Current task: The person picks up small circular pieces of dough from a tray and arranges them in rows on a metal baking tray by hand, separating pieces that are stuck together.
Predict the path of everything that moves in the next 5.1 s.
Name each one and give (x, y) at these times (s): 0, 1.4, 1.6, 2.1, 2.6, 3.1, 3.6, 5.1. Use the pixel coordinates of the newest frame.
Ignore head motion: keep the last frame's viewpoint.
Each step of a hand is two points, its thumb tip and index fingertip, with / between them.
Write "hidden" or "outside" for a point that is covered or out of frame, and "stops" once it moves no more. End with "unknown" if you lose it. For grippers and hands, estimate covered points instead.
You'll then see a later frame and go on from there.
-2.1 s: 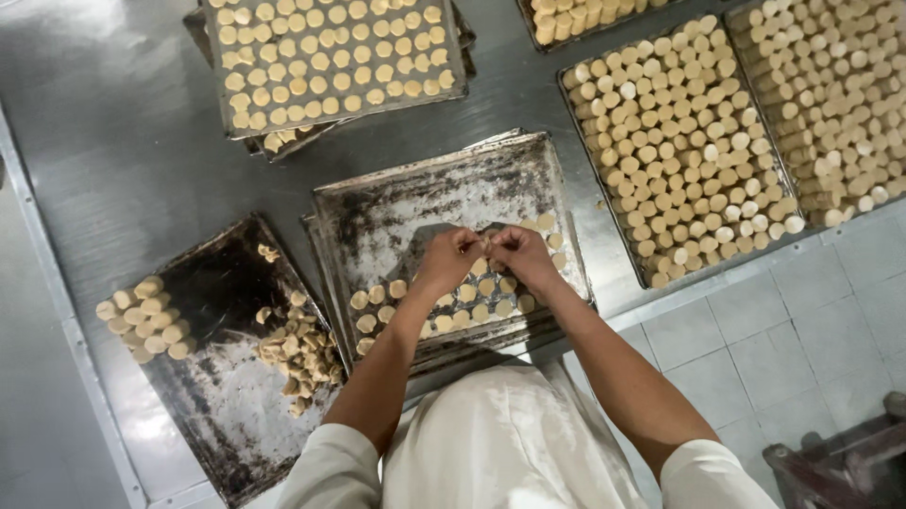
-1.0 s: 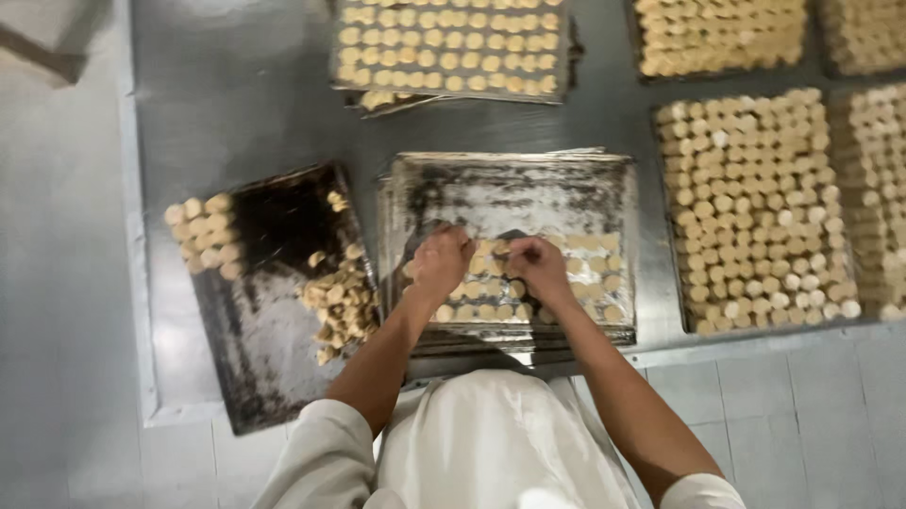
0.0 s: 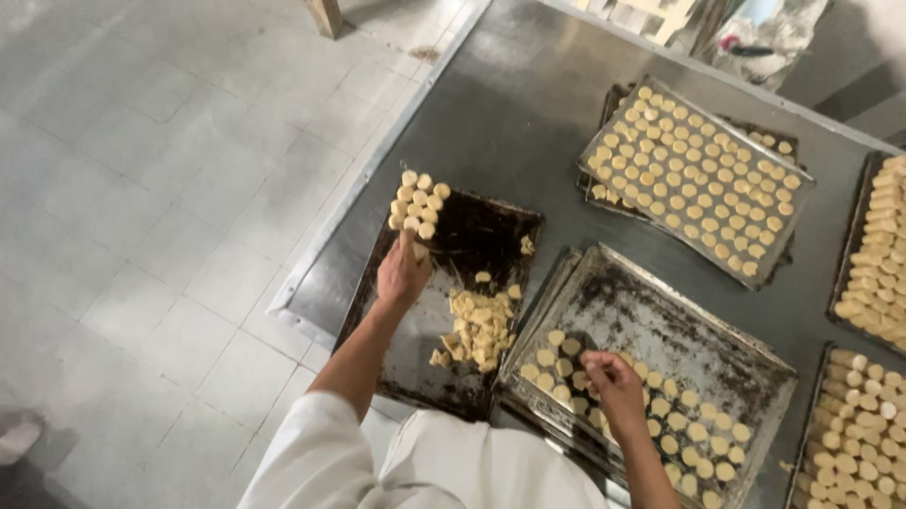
stack of dough rounds: (418, 250) (439, 268) (430, 268) (576, 360) (560, 360) (606, 352) (662, 391) (599, 331)
left hand: (426, 255)/(411, 228) (441, 274)/(445, 258) (443, 281)/(444, 263) (473, 293)/(473, 287) (460, 252)/(456, 248) (601, 349)/(588, 347) (600, 309)/(587, 305) (566, 305)/(563, 305)
right hand: (591, 361)/(586, 357) (574, 354)/(571, 354) (567, 365)/(562, 362) (573, 336)/(564, 326) (559, 342)/(554, 338) (606, 352)/(599, 354) (658, 385)/(658, 377) (595, 333)/(595, 321)

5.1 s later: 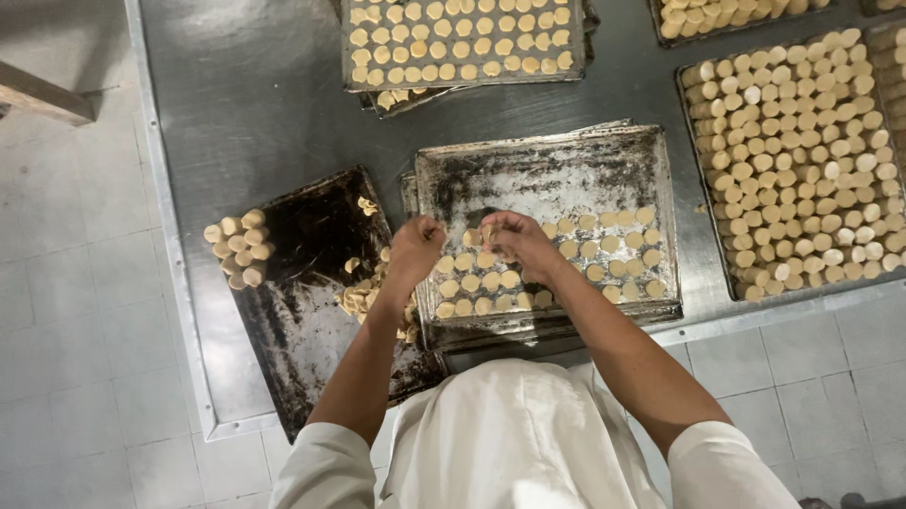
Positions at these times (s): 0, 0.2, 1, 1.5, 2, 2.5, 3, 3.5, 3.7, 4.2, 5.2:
stack of dough rounds: (490, 235) (482, 237) (460, 231) (492, 231) (497, 234) (480, 234) (508, 226) (534, 224) (539, 223) (533, 224) (560, 220)
left hand: (445, 234)/(446, 234) (444, 240)/(443, 243) (445, 228)/(444, 229) (456, 229)/(448, 232) (435, 234)/(435, 232) (474, 232)/(471, 230) (499, 223)/(495, 224) (530, 224)/(526, 227) (532, 223)/(529, 227) (528, 224)/(525, 229) (520, 215)/(518, 221)
right hand: (488, 237)/(484, 226) (480, 236)/(477, 225) (463, 229)/(461, 222) (487, 224)/(483, 220) (490, 224)/(485, 216) (483, 230)/(480, 220) (512, 226)/(518, 227) (535, 229)/(539, 230) (538, 230)/(542, 229) (536, 227)/(541, 227) (559, 223)/(561, 215)

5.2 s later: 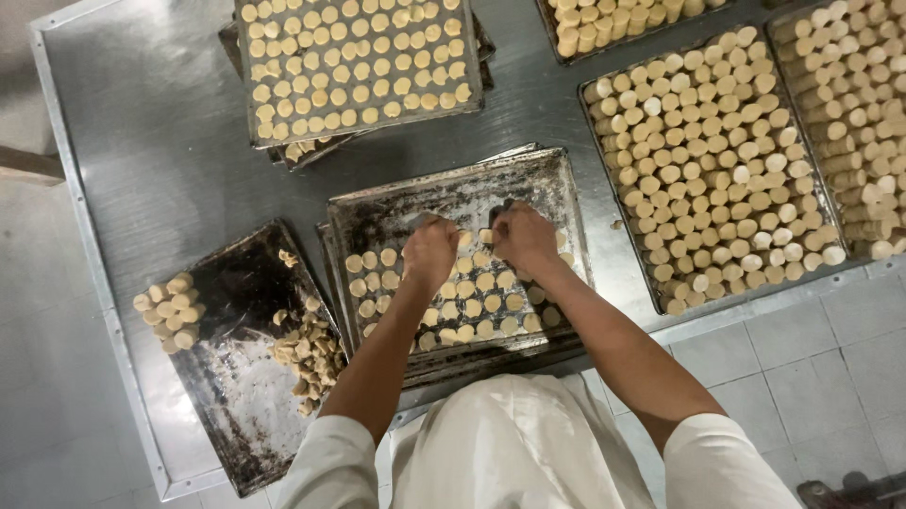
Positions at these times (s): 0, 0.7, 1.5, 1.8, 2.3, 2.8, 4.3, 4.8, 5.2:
stack of dough rounds: (497, 233) (518, 225) (555, 215) (550, 212) (572, 211) (588, 202) (540, 198) (515, 208) (503, 211)
left hand: (455, 235)/(456, 239) (508, 230)/(506, 231) (508, 222)/(507, 224) (529, 221)/(519, 227) (567, 215)/(560, 215) (583, 199)/(578, 202) (511, 204)/(504, 212) (485, 213)/(481, 226) (488, 212)/(488, 215)
right hand: (496, 237)/(497, 229) (514, 235)/(510, 215) (547, 219)/(544, 206) (548, 223)/(546, 207) (574, 221)/(570, 208) (590, 205)/(586, 192) (537, 203)/(530, 191) (518, 213)/(510, 197) (508, 205)/(501, 200)

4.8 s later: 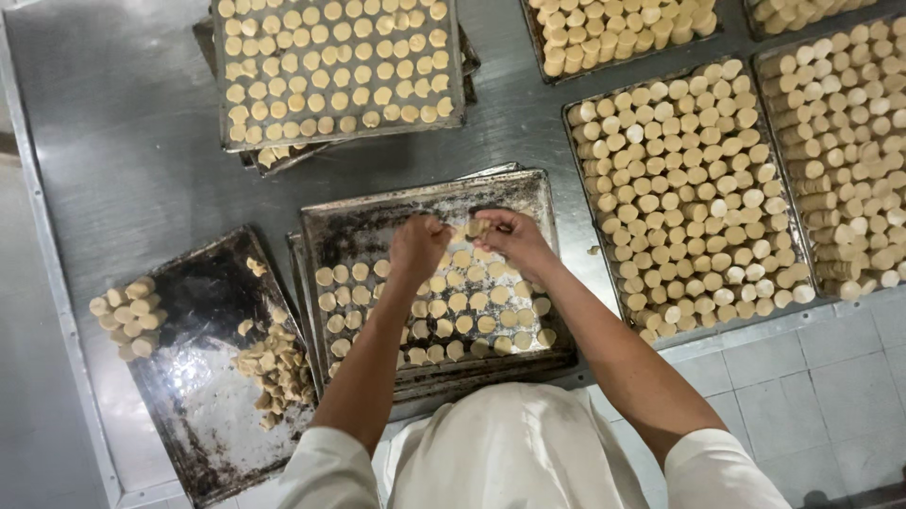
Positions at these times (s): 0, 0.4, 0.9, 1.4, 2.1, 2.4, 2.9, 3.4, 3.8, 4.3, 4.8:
stack of dough rounds: (478, 228) (465, 231) (469, 232) (440, 235) (434, 241) hidden hidden hidden hidden hidden hidden
stack of dough rounds: hidden hidden (141, 350) (141, 350) (141, 350) (141, 350) (141, 350) (141, 350) (141, 350) (176, 343) (308, 316)
left hand: (449, 229)/(444, 242) (450, 231)/(451, 233) (430, 231)/(424, 240) (424, 235)/(414, 249) (398, 237)/(399, 241) (384, 238)/(380, 242) (248, 312)/(229, 300) (173, 353)/(132, 354) (160, 364)/(151, 364) (201, 335)/(194, 333) (301, 340)/(276, 303)
right hand: (481, 233)/(475, 215) (470, 226)/(464, 219) (468, 228)/(465, 230) (448, 241)/(438, 227) (438, 231)/(439, 237) (422, 231)/(418, 231) (364, 262)/(363, 263) (315, 305)/(313, 304) (319, 308)/(316, 307) (317, 324)/(320, 319) (326, 285)/(326, 274)

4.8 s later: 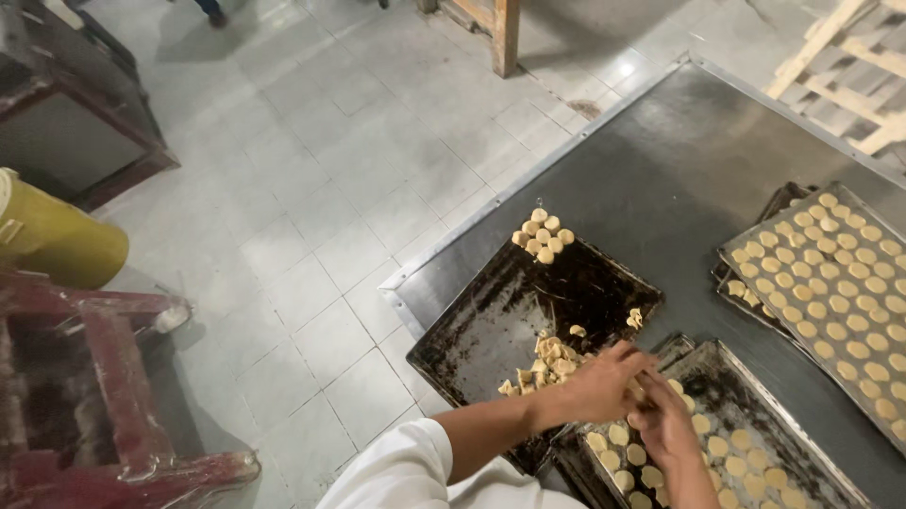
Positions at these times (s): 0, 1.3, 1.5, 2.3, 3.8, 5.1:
stack of dough rounds: (637, 389) (708, 418) (703, 423) (688, 390) (706, 382) (728, 424)
left hand: (630, 400)/(651, 365) (697, 391)/(688, 390) (683, 383)/(675, 381) (675, 374)/(671, 374) (698, 368)/(689, 366) (703, 388)/(690, 388)
right hand: (646, 380)/(636, 366) (701, 401)/(693, 406) (702, 407)/(696, 410) (682, 384)/(681, 375) (698, 380)/(698, 372) (721, 412)/(717, 407)

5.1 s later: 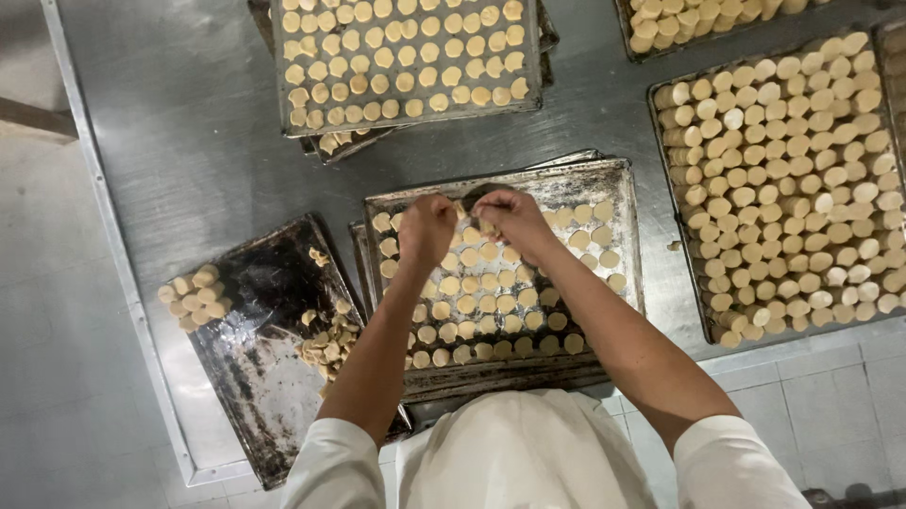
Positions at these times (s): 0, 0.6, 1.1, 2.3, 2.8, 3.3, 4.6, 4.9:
stack of dough rounds: (486, 221) (472, 220) (472, 218) (531, 210) (551, 201) (583, 194) (615, 176) (621, 181)
left hand: (453, 210)/(450, 218) (453, 215)/(448, 218) (436, 220)/(430, 222) (513, 207)/(507, 210) (540, 198)/(532, 196) (558, 189)/(550, 190) (600, 182)/(593, 182) (573, 175)/(568, 180)
right hand: (480, 211)/(476, 210) (478, 217)/(479, 217) (473, 217)/(479, 214) (525, 208)/(531, 199) (553, 204)/(553, 203) (576, 195)/(577, 195) (611, 180)/(609, 165) (615, 187)/(615, 167)

